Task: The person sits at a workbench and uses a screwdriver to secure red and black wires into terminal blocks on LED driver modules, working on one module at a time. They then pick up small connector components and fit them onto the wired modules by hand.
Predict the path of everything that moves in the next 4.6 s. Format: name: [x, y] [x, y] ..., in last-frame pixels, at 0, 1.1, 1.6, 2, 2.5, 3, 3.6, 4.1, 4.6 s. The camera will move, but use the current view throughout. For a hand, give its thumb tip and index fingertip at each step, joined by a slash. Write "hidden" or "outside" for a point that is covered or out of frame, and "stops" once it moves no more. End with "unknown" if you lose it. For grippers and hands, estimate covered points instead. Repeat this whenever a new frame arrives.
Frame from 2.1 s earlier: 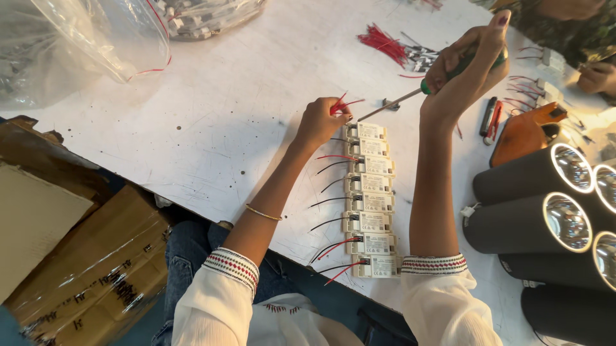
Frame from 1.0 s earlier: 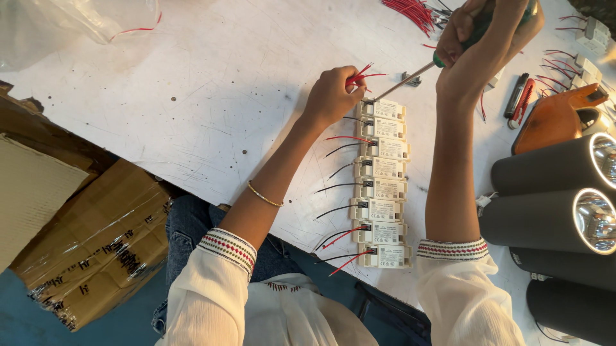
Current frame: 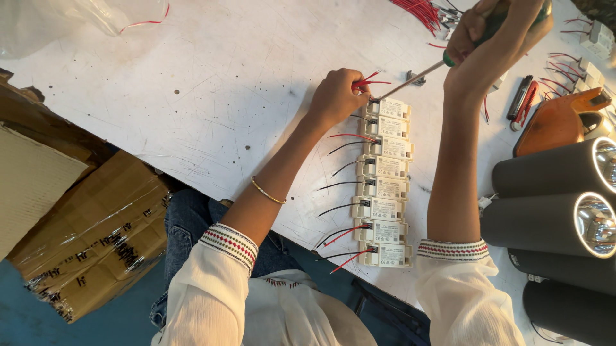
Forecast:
green-handled screwdriver: [450, 59] [461, 82] [448, 84] [449, 83] [452, 82] [452, 81] [451, 81] [454, 78] [469, 120]
small bunch of red wires: [364, 83] [355, 35] [368, 95] [370, 93] [369, 105] [366, 102] [366, 106] [371, 105] [348, 73]
left hand: [365, 97]/[363, 96] [348, 56]/[353, 50] [367, 108]/[365, 105] [367, 101]/[366, 94] [370, 114]/[366, 103] [365, 113]/[361, 112] [366, 119]/[357, 113] [370, 118]/[363, 113] [344, 77]/[345, 88]
right hand: outside/[493, 19] [575, 10]/[507, 52] [545, 8]/[487, 52] [545, 7]/[488, 52] [549, 7]/[492, 49] [546, 7]/[489, 48] [547, 5]/[492, 47] [552, 5]/[497, 42] [591, 61]/[526, 91]

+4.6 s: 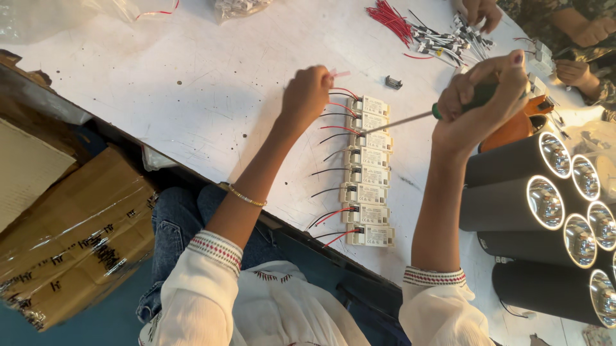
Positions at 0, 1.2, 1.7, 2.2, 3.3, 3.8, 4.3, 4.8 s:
green-handled screwdriver: [438, 111] [425, 127] [426, 124] [429, 124] [434, 150] [430, 148] [433, 144] [435, 147]
small bunch of red wires: [334, 75] [333, 140] [336, 142] [343, 141] [326, 126] [351, 151] stops
left hand: [331, 78]/[331, 89] [344, 148]/[341, 146] [346, 151]/[341, 148] [353, 150]/[349, 149] [325, 126]/[332, 125] [352, 163]/[347, 161] stops
right hand: [526, 60]/[481, 86] [500, 73]/[461, 105] [500, 68]/[467, 94] [507, 71]/[467, 98] [518, 104]/[477, 129] [509, 98]/[469, 123] [515, 95]/[475, 120] [517, 103]/[478, 124]

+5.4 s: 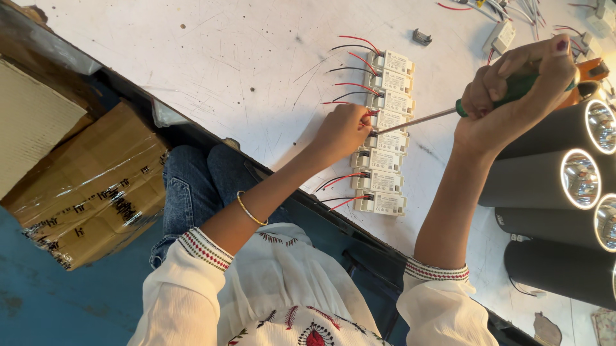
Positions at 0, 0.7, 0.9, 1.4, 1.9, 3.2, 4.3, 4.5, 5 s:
green-handled screwdriver: [462, 108] [456, 140] [452, 138] [452, 137] [452, 138] [445, 133] [247, 29] [248, 54] [251, 29]
small bunch of red wires: [371, 114] [366, 122] [368, 125] [365, 132] [364, 135] hidden hidden hidden hidden
left hand: [368, 123]/[362, 124] [356, 136]/[361, 118] [354, 141]/[356, 115] [360, 146]/[357, 146] [357, 145]/[351, 149] [361, 143]/[356, 142] [283, 77]/[306, 80] [264, 67]/[299, 57] [283, 74]/[264, 22]
right hand: [571, 63]/[515, 89] [576, 97]/[515, 116] [570, 93]/[512, 114] [567, 94]/[510, 112] [567, 100]/[505, 117] [545, 77]/[496, 106] [306, 83]/[318, 33] [284, 106]/[294, 44] outside

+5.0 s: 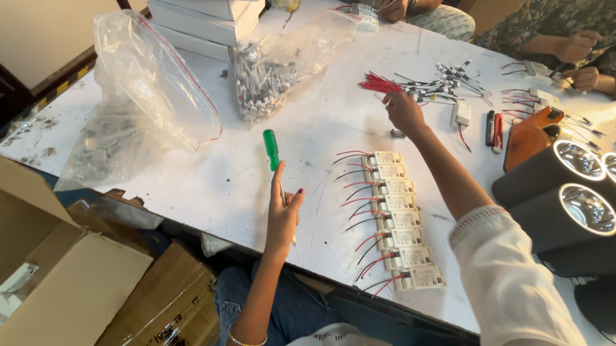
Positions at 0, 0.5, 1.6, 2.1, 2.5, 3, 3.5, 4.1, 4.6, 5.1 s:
green-handled screwdriver: [276, 171] [288, 168] [307, 171] stops
small grey terminal cover: [398, 134] [395, 133] [420, 244] [421, 263] [415, 284] [409, 285] [409, 287] [411, 279] [407, 278] [419, 276]
white LED driver module: [420, 278] [420, 278] [420, 278] [424, 282] [427, 285] [421, 287] [417, 288] [416, 282] [414, 281] [406, 274]
left hand: [304, 192]/[282, 161] [291, 190]/[284, 161] [407, 242]/[405, 234] [415, 276]/[409, 263] [395, 289]/[398, 282] [394, 289]/[394, 287] [393, 290]/[394, 291] [409, 291]/[398, 272] [403, 283]/[396, 269] [412, 284]/[408, 260]
right hand: [384, 100]/[380, 95] [384, 134]/[403, 127] [413, 253]/[415, 225] [417, 276]/[418, 247] [416, 301]/[408, 270] [415, 303]/[400, 272] [416, 302]/[405, 279] [408, 295]/[410, 272] [405, 289]/[410, 270] [423, 276]/[422, 255]

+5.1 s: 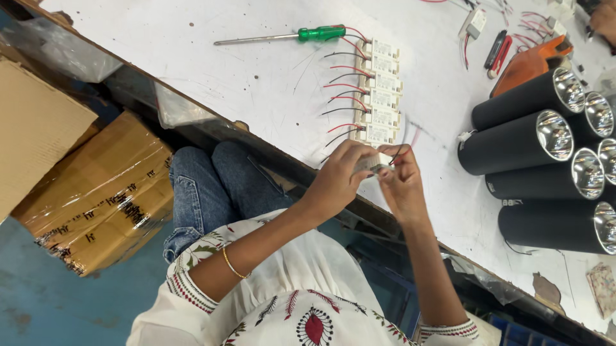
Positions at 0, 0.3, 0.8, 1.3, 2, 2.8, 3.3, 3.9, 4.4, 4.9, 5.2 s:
small grey terminal cover: [379, 167] hidden hidden hidden [463, 25] [456, 16] stops
white LED driver module: [368, 163] [377, 181] [378, 179] [369, 139] [458, 36] [451, 32] stops
left hand: [370, 175]/[373, 151] [371, 187]/[379, 172] [369, 187]/[377, 172] [364, 140]/[352, 126] [225, 66]/[221, 59] [212, 70]/[210, 67] outside outside outside [164, 53]/[151, 28] [305, 137]/[310, 126]
right hand: [382, 170]/[387, 153] [377, 191]/[382, 174] [373, 188]/[379, 175] [356, 157]/[373, 128] [441, 29]/[469, 26] [354, 86]/[355, 68] [408, 168]/[413, 158] [403, 171]/[405, 168] [400, 171]/[400, 170] [394, 174]/[397, 170] [389, 178]/[393, 172]

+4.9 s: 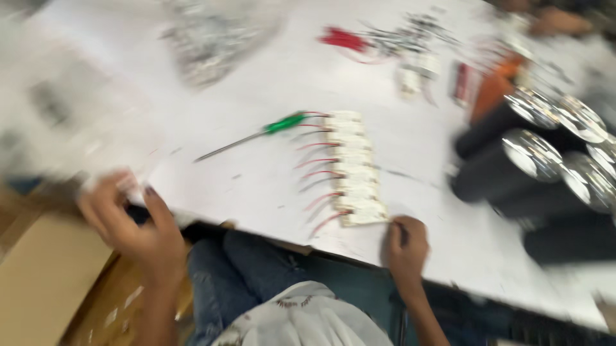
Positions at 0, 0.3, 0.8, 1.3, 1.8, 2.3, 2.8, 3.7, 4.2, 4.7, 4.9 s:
left hand: [149, 192]/[132, 181] [294, 216]/[296, 206] [317, 252]/[321, 248] [320, 261]/[323, 259] [313, 234]/[318, 234] [308, 232]/[315, 230] [305, 243]/[313, 238] [306, 238]/[312, 233] [311, 230]/[317, 226] [315, 226]/[319, 216] [326, 222]/[315, 202]
right hand: [396, 225]/[397, 221] [391, 231]/[393, 224] [397, 257]/[398, 248] [407, 281]/[407, 273] [389, 233]/[390, 224] [562, 27]/[597, 16] outside outside unknown

